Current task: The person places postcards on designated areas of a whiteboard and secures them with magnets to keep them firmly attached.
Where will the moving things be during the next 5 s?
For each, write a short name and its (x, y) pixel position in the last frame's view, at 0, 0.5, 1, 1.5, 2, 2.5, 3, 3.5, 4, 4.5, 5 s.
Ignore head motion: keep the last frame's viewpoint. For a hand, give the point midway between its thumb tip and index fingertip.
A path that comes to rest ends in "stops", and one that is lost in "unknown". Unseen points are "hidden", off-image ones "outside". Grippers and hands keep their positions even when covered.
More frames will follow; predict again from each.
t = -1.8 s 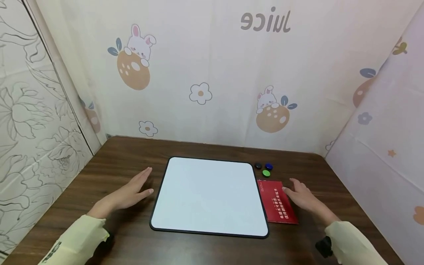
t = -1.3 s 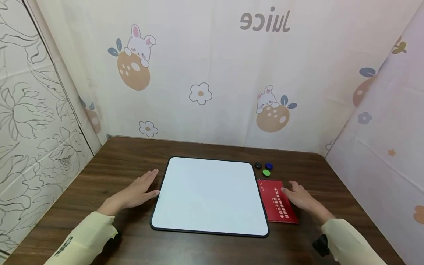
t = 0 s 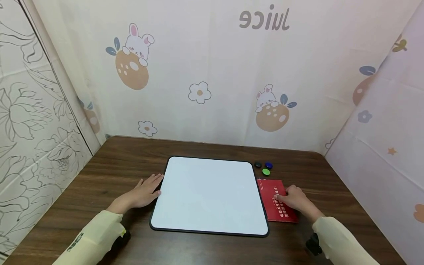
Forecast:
red postcard with white text: (278, 200) (277, 200) (277, 200) (281, 198) (280, 198) (281, 196) (277, 195) (267, 194) (257, 194) (251, 193) (249, 196)
right hand: (287, 199) (287, 200) (288, 199) (294, 195) (296, 192) (296, 191) (291, 190) (281, 190) (272, 189) (266, 188) (264, 190)

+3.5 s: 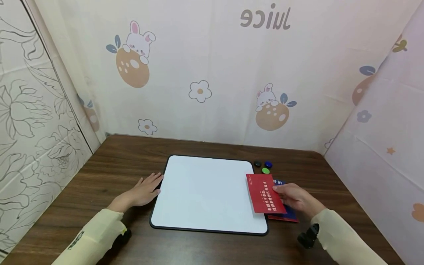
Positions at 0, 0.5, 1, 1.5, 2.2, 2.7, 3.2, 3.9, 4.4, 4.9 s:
red postcard with white text: (266, 193) (257, 193) (250, 192) (249, 194) (247, 196) stops
right hand: (281, 189) (271, 188) (266, 187) (264, 189) (263, 191) stops

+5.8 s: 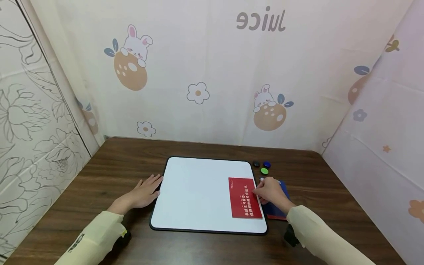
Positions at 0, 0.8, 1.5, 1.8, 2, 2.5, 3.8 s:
right hand: (261, 193) (267, 184) (273, 178) (276, 174) stops

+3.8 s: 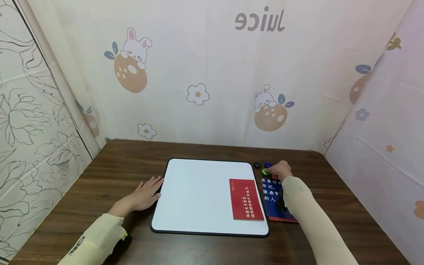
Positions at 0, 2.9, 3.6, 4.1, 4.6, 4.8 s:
green round magnet: (266, 172) (260, 171) (254, 172) (248, 175) (244, 177) (243, 177)
right hand: (276, 172) (269, 170) (263, 171) (257, 173) (253, 175) (252, 175)

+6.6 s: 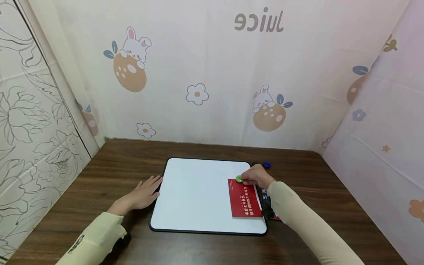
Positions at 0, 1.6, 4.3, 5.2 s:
right hand: (247, 177) (248, 177) (283, 182) (292, 189)

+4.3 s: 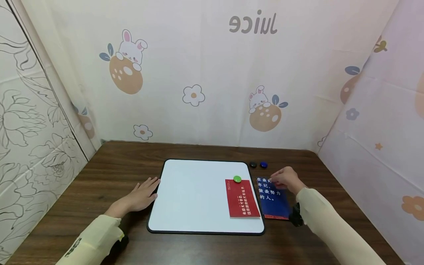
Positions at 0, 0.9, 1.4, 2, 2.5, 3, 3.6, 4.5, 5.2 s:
blue postcard with white text: (273, 197) (273, 197) (273, 197) (274, 197) (275, 197) (277, 194) (277, 193) (267, 188) (259, 186)
right hand: (279, 181) (288, 188) (289, 190) (289, 189) (291, 189) (292, 186) (292, 183) (283, 179) (273, 179)

